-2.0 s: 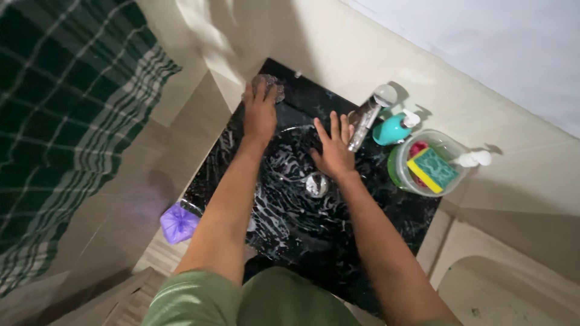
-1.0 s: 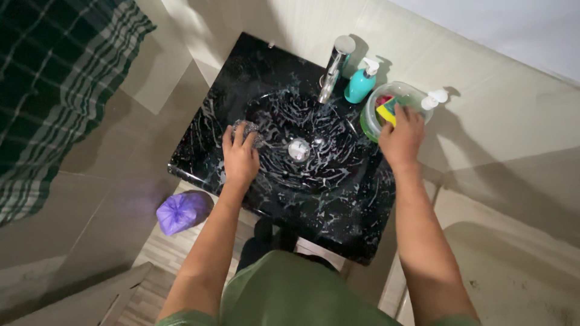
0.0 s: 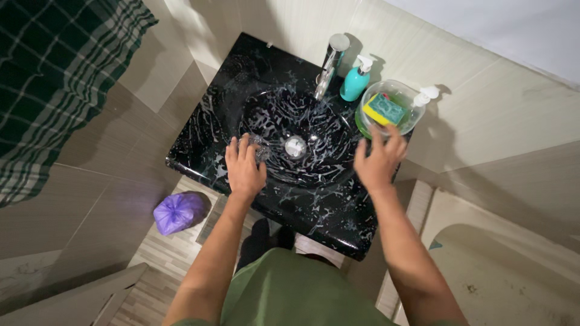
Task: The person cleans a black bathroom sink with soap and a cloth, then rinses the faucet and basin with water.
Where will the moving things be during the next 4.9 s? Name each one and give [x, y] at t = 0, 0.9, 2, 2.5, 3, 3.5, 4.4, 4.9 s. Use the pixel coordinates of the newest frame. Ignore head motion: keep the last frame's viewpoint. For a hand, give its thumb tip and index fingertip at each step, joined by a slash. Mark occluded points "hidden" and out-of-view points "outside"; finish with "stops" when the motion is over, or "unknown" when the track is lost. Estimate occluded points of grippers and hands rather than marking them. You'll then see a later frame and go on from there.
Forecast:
steel wool scourer: [254, 148] [256, 150] [216, 116] [223, 99] [216, 103] [253, 105] [247, 78] [236, 54]
pink scrub brush: [385, 96] [384, 114] stops
left hand: [262, 163]/[257, 146] [262, 161]/[258, 146] [227, 127]/[220, 110] [232, 113]/[228, 95] [227, 115]/[219, 97] [256, 124]/[261, 107] [258, 93]/[256, 74] [245, 69]/[240, 50]
right hand: [363, 142]/[372, 127] [387, 122]/[396, 119] [316, 152]/[320, 132] [273, 124]/[274, 99] [276, 122]/[277, 94] [311, 113]/[314, 105] [315, 112]/[317, 105] [303, 117]/[303, 90]

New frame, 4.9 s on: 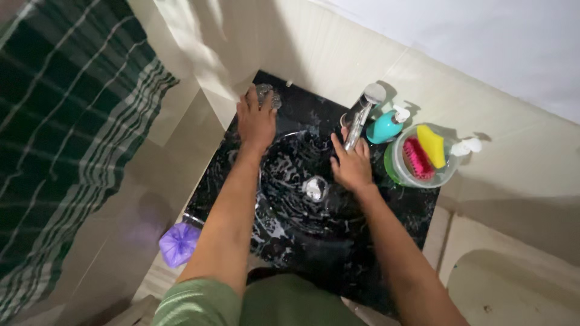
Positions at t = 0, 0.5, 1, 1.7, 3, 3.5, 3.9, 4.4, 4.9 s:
steel wool scourer: [266, 97] [312, 107] [302, 89] [268, 91] [240, 203] [229, 192] [252, 210] [274, 231] [214, 206]
left hand: [275, 112]/[271, 93] [317, 122]/[319, 104] [312, 104]/[311, 85] [277, 105]/[270, 85] [255, 216]/[244, 198] [247, 203]/[236, 186] [264, 222]/[255, 206] [286, 244]/[277, 225] [229, 215]/[218, 199]
right hand: [332, 160]/[334, 134] [333, 166]/[334, 131] [334, 163]/[335, 129] [332, 166]/[332, 131] [261, 203]/[261, 181] [319, 238]/[317, 225] [326, 241]/[325, 230] [325, 241]/[326, 233] [328, 238]/[330, 235]

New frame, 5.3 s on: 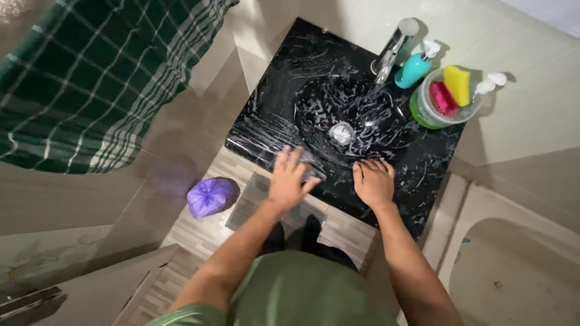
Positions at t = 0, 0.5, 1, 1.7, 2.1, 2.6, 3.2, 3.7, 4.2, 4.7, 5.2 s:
steel wool scourer: [300, 168] [246, 125] [316, 154] [325, 143] [324, 134] [322, 127] [319, 127] [342, 154] [336, 156] [385, 177] [328, 175]
pink scrub brush: [442, 99] [442, 99] [442, 99] [442, 99] [450, 97] [463, 102] [456, 104] [448, 103] stops
left hand: [316, 179]/[305, 166] [258, 140]/[254, 122] [328, 169]/[325, 147] [338, 151]/[333, 132] [336, 142]/[330, 125] [330, 139]/[327, 117] [329, 138]/[323, 114] [357, 164]/[349, 143] [328, 171]/[322, 139] [299, 152]/[293, 129] [298, 154]/[293, 130]
right hand: [356, 166]/[358, 165] [354, 168]/[354, 165] [355, 168]/[356, 163] [448, 120]/[460, 113] [450, 107]/[469, 103] [470, 108]/[483, 104] [468, 113]/[479, 104] [383, 150]/[390, 136] [336, 161]/[338, 144] [377, 185]/[382, 173] [321, 179]/[325, 166]

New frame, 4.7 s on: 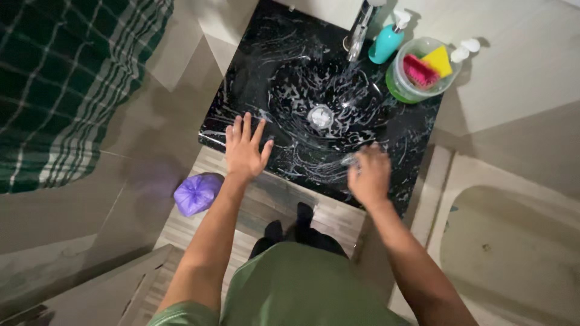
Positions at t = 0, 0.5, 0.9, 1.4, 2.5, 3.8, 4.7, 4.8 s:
steel wool scourer: [361, 158] [303, 163] [387, 168] [379, 186] [318, 155] hidden [248, 133] [250, 133]
left hand: [271, 142]/[262, 120] [270, 144]/[262, 120] [269, 146]/[262, 122] [269, 146]/[263, 123] [288, 152]/[283, 130] [294, 173]/[290, 149] [245, 133]/[233, 115] [249, 136]/[247, 121]
right hand: [353, 167]/[357, 154] [296, 168]/[299, 154] [377, 171]/[385, 159] [370, 187]/[376, 179] [306, 165]/[325, 140] [314, 171]/[328, 151] [318, 171]/[333, 152] [319, 170]/[334, 152]

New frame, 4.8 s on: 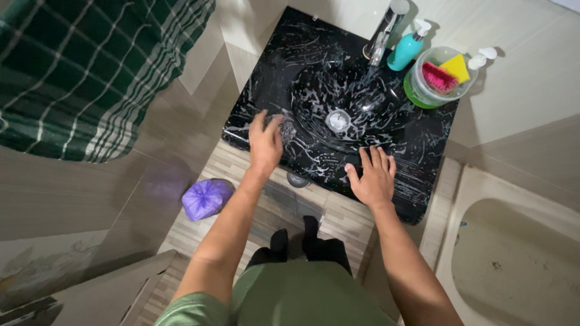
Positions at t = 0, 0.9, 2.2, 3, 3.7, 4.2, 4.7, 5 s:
steel wool scourer: [282, 129] [283, 127] [261, 88] [263, 72] [300, 31] [331, 25] [312, 8] [365, 30]
left hand: [280, 132]/[279, 117] [296, 142]/[292, 127] [273, 95]/[267, 81] [279, 81]/[270, 66] [310, 44]/[301, 22] [339, 40]/[333, 15] [323, 22]/outside [370, 48]/[365, 25]
right hand: [348, 166]/[362, 148] [350, 164]/[363, 147] [354, 150]/[357, 145] [353, 150]/[356, 147] [357, 147]/[359, 138] [360, 141]/[361, 132] [378, 130]/[381, 121] [387, 136]/[392, 119]

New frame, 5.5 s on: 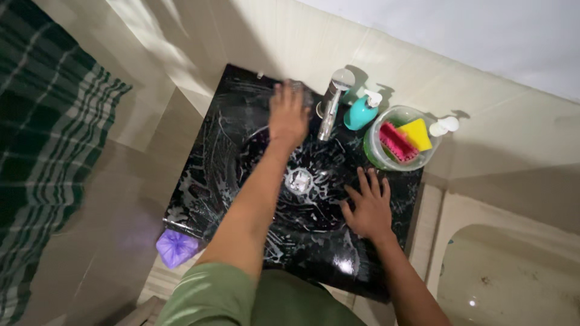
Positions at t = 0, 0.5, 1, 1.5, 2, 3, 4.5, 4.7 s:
steel wool scourer: [295, 94] [286, 117] [334, 130] [330, 129] [326, 118] [331, 126] [331, 124] [336, 121]
left hand: [308, 106]/[299, 82] [292, 127]/[288, 111] [338, 143]/[340, 124] [332, 136]/[319, 107] [322, 121]/[320, 109] [324, 124]/[321, 117] [323, 129]/[323, 121] [336, 120]/[333, 111]
right hand: [343, 203]/[347, 186] [344, 203]/[348, 189] [346, 205]/[348, 193] [328, 127]/[335, 113] [332, 119]/[337, 110] [340, 122]/[340, 118] [337, 130]/[340, 123] [347, 122]/[348, 115]

